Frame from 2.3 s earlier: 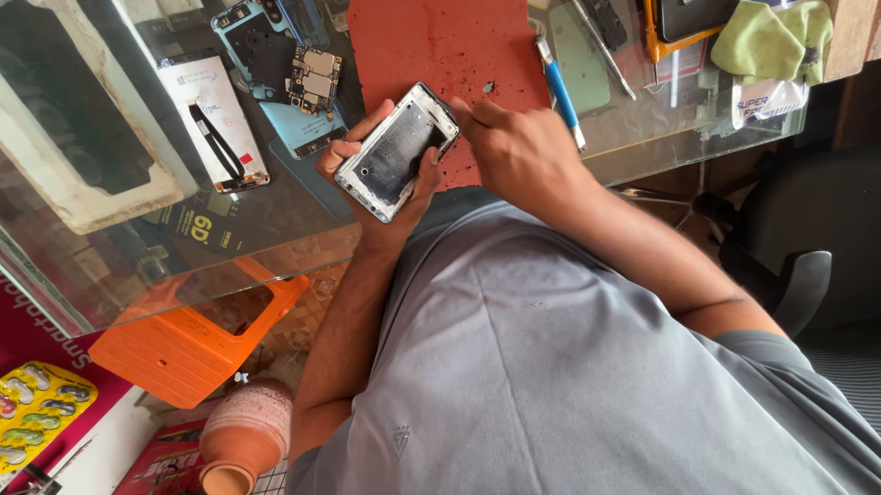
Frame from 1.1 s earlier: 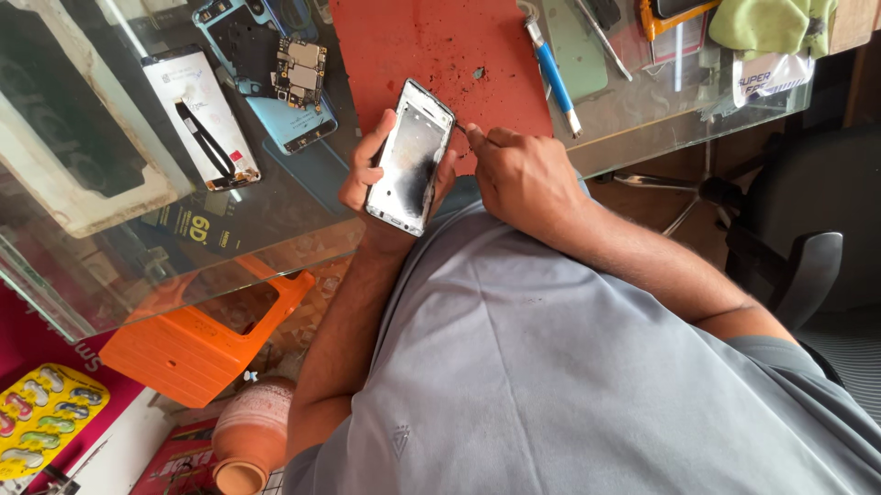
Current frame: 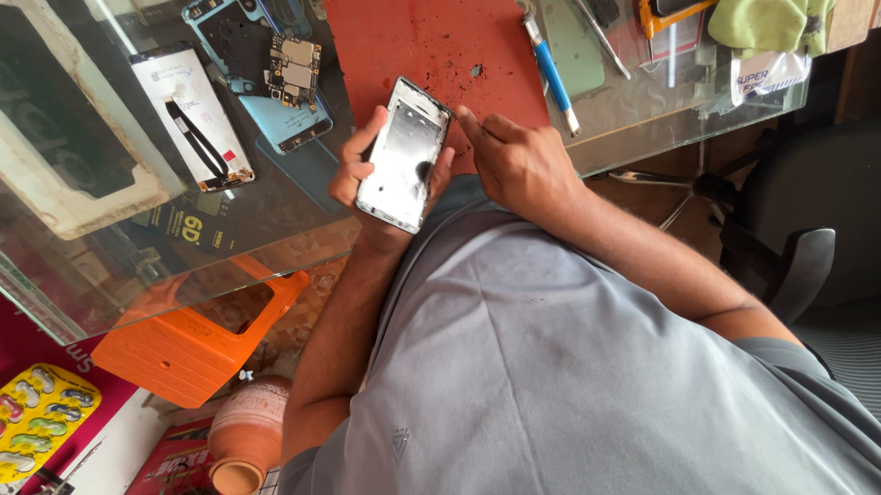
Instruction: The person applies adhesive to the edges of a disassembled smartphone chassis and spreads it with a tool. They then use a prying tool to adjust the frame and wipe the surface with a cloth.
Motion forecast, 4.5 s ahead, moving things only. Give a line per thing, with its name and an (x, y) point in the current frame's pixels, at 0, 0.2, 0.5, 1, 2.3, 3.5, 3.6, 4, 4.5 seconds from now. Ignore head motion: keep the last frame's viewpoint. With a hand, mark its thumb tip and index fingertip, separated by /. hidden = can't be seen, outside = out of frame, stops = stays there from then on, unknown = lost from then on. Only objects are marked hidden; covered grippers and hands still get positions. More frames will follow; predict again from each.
smartphone chassis: (403, 155) (399, 152) (401, 147) (389, 149) (425, 100) (443, 98) stops
thin dark metal tweezers: (454, 115) (461, 120) (462, 109) hidden (592, 36) (599, 22) stops
left hand: (450, 149)/(378, 159) (447, 149)/(371, 150) (442, 147)/(366, 147) (438, 147)/(360, 142) (413, 96)/(356, 24) (446, 106)/(408, 18) stops
right hand: (480, 150)/(460, 106) (489, 156)/(473, 114) (483, 145)/(468, 105) (450, 119)/(428, 82) (551, 33)/(560, 3) (530, 100)/(549, 37) (525, 101)/(544, 36) stops

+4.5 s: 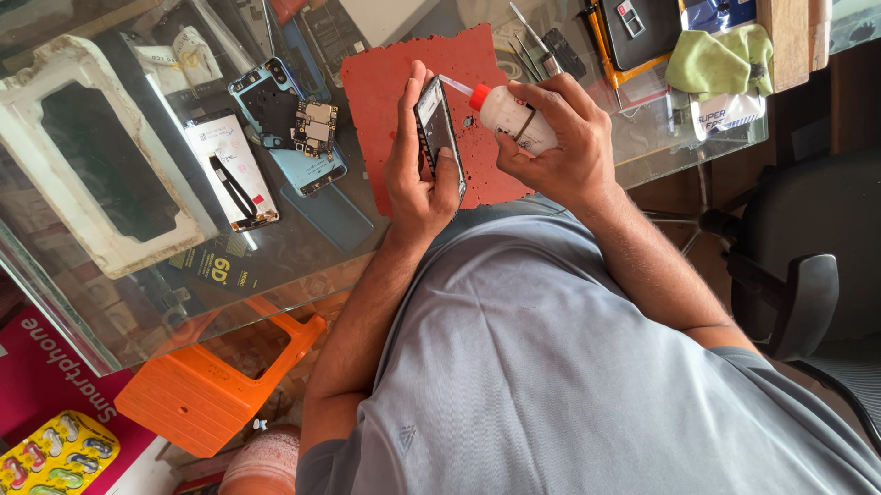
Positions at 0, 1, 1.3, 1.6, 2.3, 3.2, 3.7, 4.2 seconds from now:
smartphone chassis: (439, 138) (439, 137) (436, 135) (437, 134) (434, 139) (418, 146) (418, 145) (422, 159)
white adhesive bottle with red cap: (516, 118) (517, 122) (518, 141) (517, 133) (531, 179) (541, 202) (541, 181) (530, 185)
left hand: (440, 151)/(407, 78) (439, 153)/(410, 78) (438, 148)/(406, 78) (439, 151)/(409, 77) (436, 150)/(401, 82) (416, 153)/(365, 92) (404, 137)/(361, 86) (404, 139)/(377, 88)
right hand: (507, 135)/(514, 85) (506, 136)/(515, 90) (511, 155)/(517, 111) (508, 150)/(516, 104) (523, 194)/(527, 153) (532, 218)/(532, 178) (533, 197)/(532, 157) (523, 203)/(521, 160)

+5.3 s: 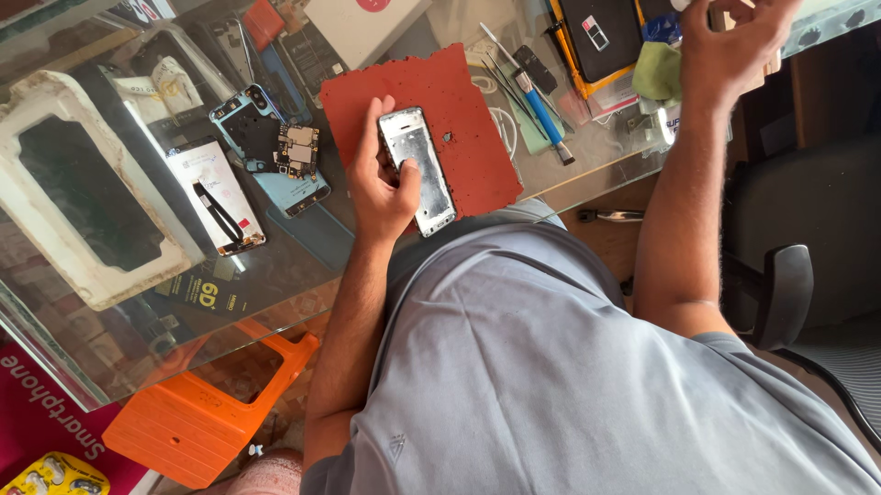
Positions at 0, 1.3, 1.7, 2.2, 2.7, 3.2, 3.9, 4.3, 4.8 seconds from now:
smartphone chassis: (417, 170) (407, 162) (400, 161) stops
thin dark metal tweezers: (515, 94) (484, 83) (471, 203) (475, 202) (463, 200) (462, 205) (451, 197) (446, 197) hidden
left hand: (406, 163)/(373, 102) (401, 163)/(366, 96) (399, 164)/(346, 114) stops
right hand: outside (511, 91)/(513, 83) (490, 207)/(482, 193) (479, 209)/(469, 192) (472, 203)/(455, 186) (472, 203)/(452, 183) (462, 193)/(444, 168) (459, 196)/(443, 170) (451, 189)/(439, 164)

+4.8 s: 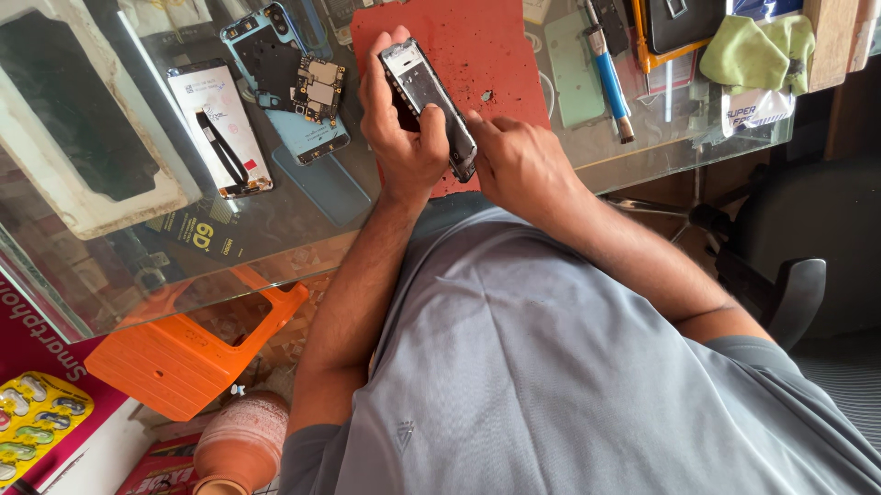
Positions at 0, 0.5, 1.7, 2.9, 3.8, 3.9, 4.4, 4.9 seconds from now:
right hand: (479, 150)/(470, 119) (477, 144)/(463, 105) (458, 125)/(446, 85) (446, 89)/(435, 62) (443, 81)/(428, 41) (443, 88)/(425, 42) (451, 83)/(445, 68) (451, 82)/(449, 79)

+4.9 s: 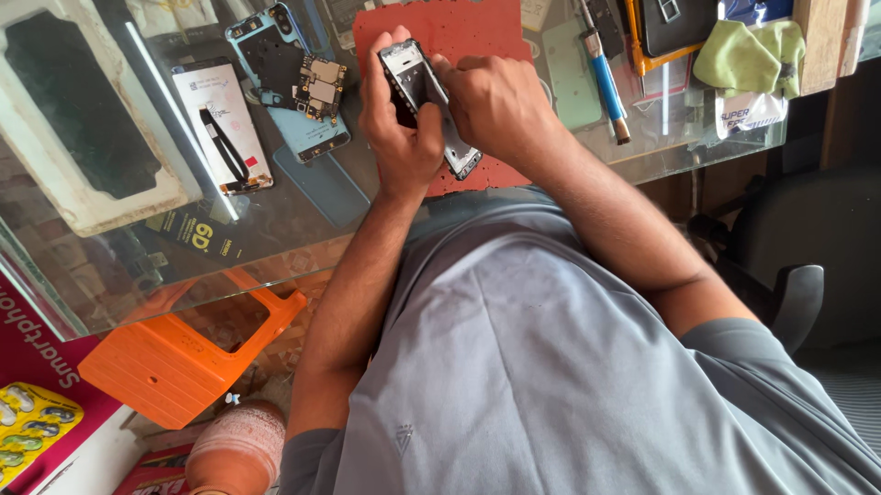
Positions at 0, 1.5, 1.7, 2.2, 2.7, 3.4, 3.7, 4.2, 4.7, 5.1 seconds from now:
right hand: (449, 82)/(447, 80) (491, 161)/(471, 135) (492, 164)/(471, 133) (496, 164)/(474, 135) (499, 164)/(476, 134) (484, 162)/(469, 129) (486, 161)/(468, 125) (478, 149)/(460, 112) (474, 136)/(453, 101) (468, 132)/(450, 98)

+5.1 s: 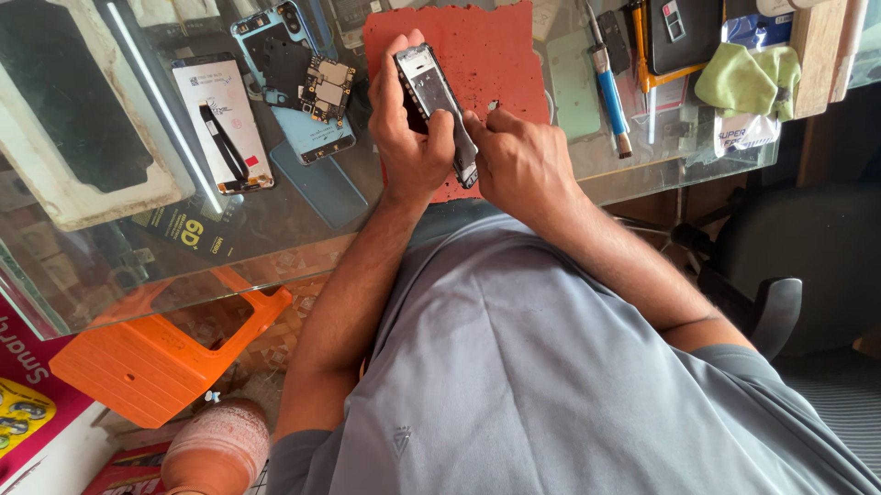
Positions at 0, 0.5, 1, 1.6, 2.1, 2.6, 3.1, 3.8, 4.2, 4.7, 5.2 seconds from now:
right hand: (478, 141)/(461, 106) (475, 136)/(458, 101) (463, 120)/(452, 91) (467, 113)/(453, 87) (470, 123)/(456, 98) (480, 132)/(460, 103) (482, 133)/(464, 99) (482, 144)/(471, 131) (497, 169)/(478, 131) (503, 181)/(486, 143) (482, 138)/(464, 96)

